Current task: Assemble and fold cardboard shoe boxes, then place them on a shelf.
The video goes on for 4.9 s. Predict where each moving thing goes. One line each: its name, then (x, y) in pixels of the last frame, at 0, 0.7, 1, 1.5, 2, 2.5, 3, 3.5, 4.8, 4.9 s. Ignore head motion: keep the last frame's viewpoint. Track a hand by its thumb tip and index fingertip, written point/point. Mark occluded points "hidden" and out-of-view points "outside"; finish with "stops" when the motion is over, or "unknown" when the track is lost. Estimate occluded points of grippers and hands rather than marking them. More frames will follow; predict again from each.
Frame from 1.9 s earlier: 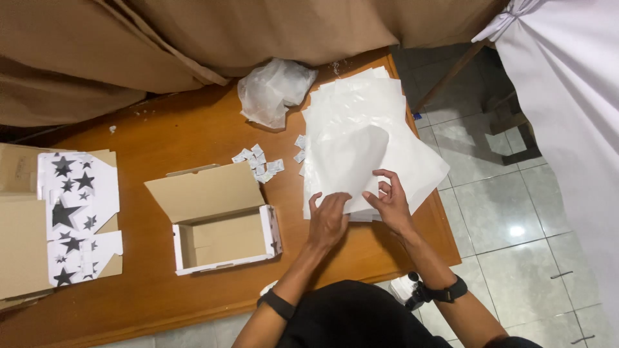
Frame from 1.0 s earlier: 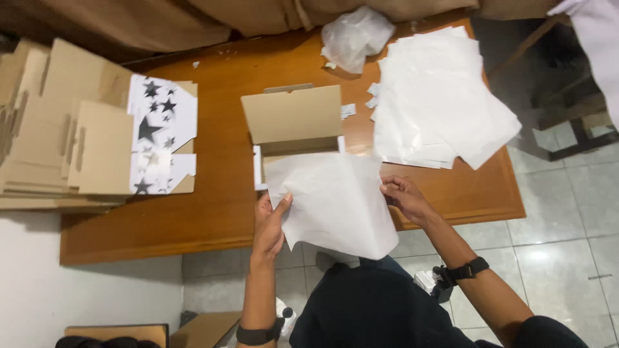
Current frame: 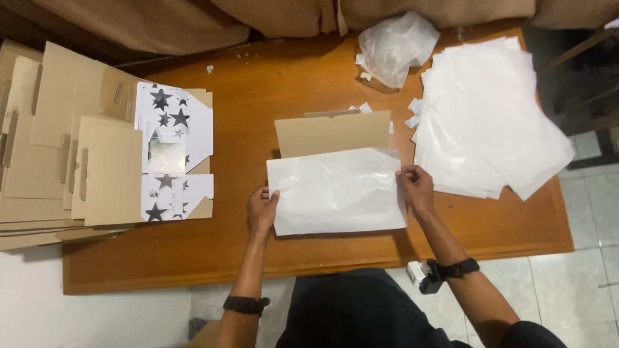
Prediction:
star-patterned shoe box: (334, 143) (334, 143) (334, 143) (334, 143) (334, 143) (334, 143) (334, 143) (329, 209) (335, 183) (335, 183)
left hand: (278, 191)/(274, 192) (314, 201)/(309, 180) (319, 204)/(311, 179) (308, 200)/(315, 178) (310, 199)/(316, 176) (325, 211)/(319, 177) (323, 201)/(321, 179) (334, 210)/(328, 193) (394, 140)/(384, 133) (393, 141)/(383, 135)
right hand: (398, 174)/(401, 174) (357, 190)/(345, 176) (358, 189)/(346, 170) (352, 189)/(340, 168) (353, 193)/(344, 171) (342, 212)/(346, 173) (353, 194)/(350, 177) (371, 212)/(382, 190) (414, 132)/(416, 116) (412, 131)/(414, 116)

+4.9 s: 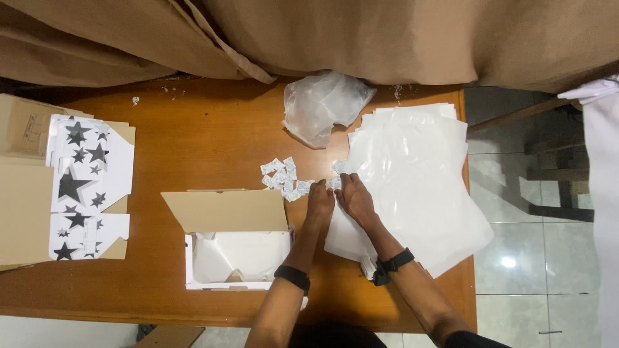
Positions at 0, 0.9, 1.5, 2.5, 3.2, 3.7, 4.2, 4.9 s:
star-patterned shoe box: (237, 246) (237, 246) (237, 246) (232, 247) (226, 254) (232, 253) (222, 274) (222, 267)
small silica gel packet: (334, 183) (345, 191) (269, 256) (213, 251) (213, 251) (213, 251) hidden hidden
left hand: (329, 190)/(323, 180) (344, 197)/(335, 186) (265, 257)/(262, 252) (201, 285)/(203, 285) (167, 242)/(172, 237) (182, 222)/(179, 202) (166, 256)/(176, 250) (203, 289)/(205, 277)
right hand: (337, 191)/(343, 175) (344, 196)/(343, 187) (276, 255)/(278, 249) (264, 286)/(258, 278) (275, 240)/(279, 231) (277, 233)/(298, 203) (257, 285)/(279, 247) (236, 296)/(251, 270)

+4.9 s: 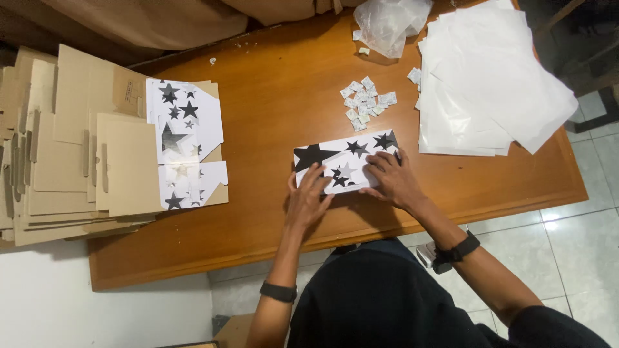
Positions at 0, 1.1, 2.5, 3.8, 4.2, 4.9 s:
star-patterned shoe box: (346, 162) (349, 165) (349, 168) (353, 168) (349, 167) (338, 179)
left hand: (329, 192)/(328, 180) (336, 201)/(343, 190) (330, 199)/(333, 189) (355, 203)/(353, 189) (351, 197)/(352, 190) (394, 211)/(361, 204)
right hand: (361, 192)/(368, 168) (365, 206)/(353, 195) (362, 205)/(353, 194) (364, 196)/(360, 183) (379, 180)/(379, 168) (390, 162)/(375, 141)

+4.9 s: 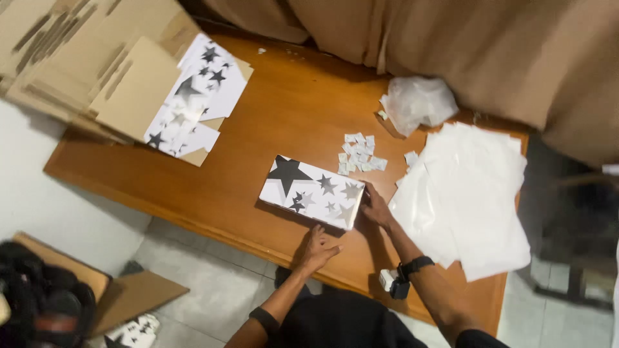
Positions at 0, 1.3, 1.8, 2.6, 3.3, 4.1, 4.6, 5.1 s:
star-patterned shoe box: (312, 192) outside hidden hidden hidden hidden hidden hidden
left hand: (339, 248)/(318, 225) outside unknown
right hand: (362, 205)/(361, 181) (90, 321)/(29, 286) unknown

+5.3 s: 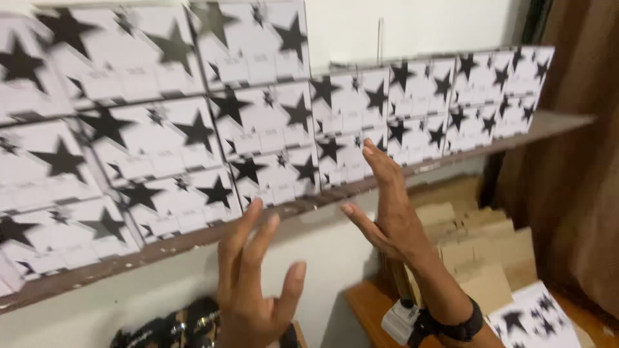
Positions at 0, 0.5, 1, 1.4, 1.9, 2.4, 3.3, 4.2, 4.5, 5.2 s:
star-patterned shoe box: (508, 304) (508, 304) (508, 304) (508, 304) (483, 272) (495, 270) outside outside outside outside
left hand: (298, 261)/(272, 220) outside outside (472, 339)/(464, 324) (465, 324)/(455, 314) (477, 308)/(471, 303) outside outside outside outside
right hand: (343, 206)/(369, 151) (471, 335)/(483, 304) outside/(548, 342) (526, 337)/(540, 323) (511, 318)/(521, 308) (512, 337)/(527, 318) outside outside outside outside

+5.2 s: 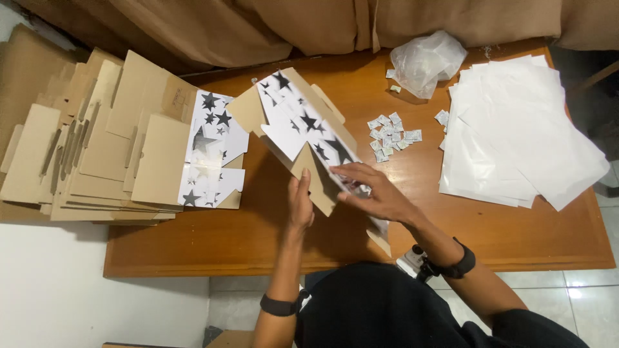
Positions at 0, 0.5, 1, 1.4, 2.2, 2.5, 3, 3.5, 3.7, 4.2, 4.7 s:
star-patterned shoe box: (309, 145) (344, 171) (329, 181) (328, 181) (324, 183) (327, 179) (333, 185) (333, 184) (331, 187) (335, 178) (331, 182)
left hand: (305, 171)/(316, 165) (298, 195)/(307, 191) (304, 206)/(289, 185) (341, 221)/(303, 186) (336, 224)/(308, 186) (335, 221)/(307, 187) (339, 210)/(325, 187) (336, 208)/(326, 185) (336, 210)/(327, 187) (344, 204)/(329, 177) (342, 210)/(331, 184)
right hand: (339, 205)/(333, 172) (399, 138)/(397, 132) (357, 158)/(358, 153) (355, 155)/(356, 149) (329, 159)/(333, 141) (315, 169)/(325, 148) (336, 176)/(335, 158) (343, 174)/(342, 158) (342, 177)/(339, 162) (357, 195)/(357, 180) (364, 185)/(351, 187)

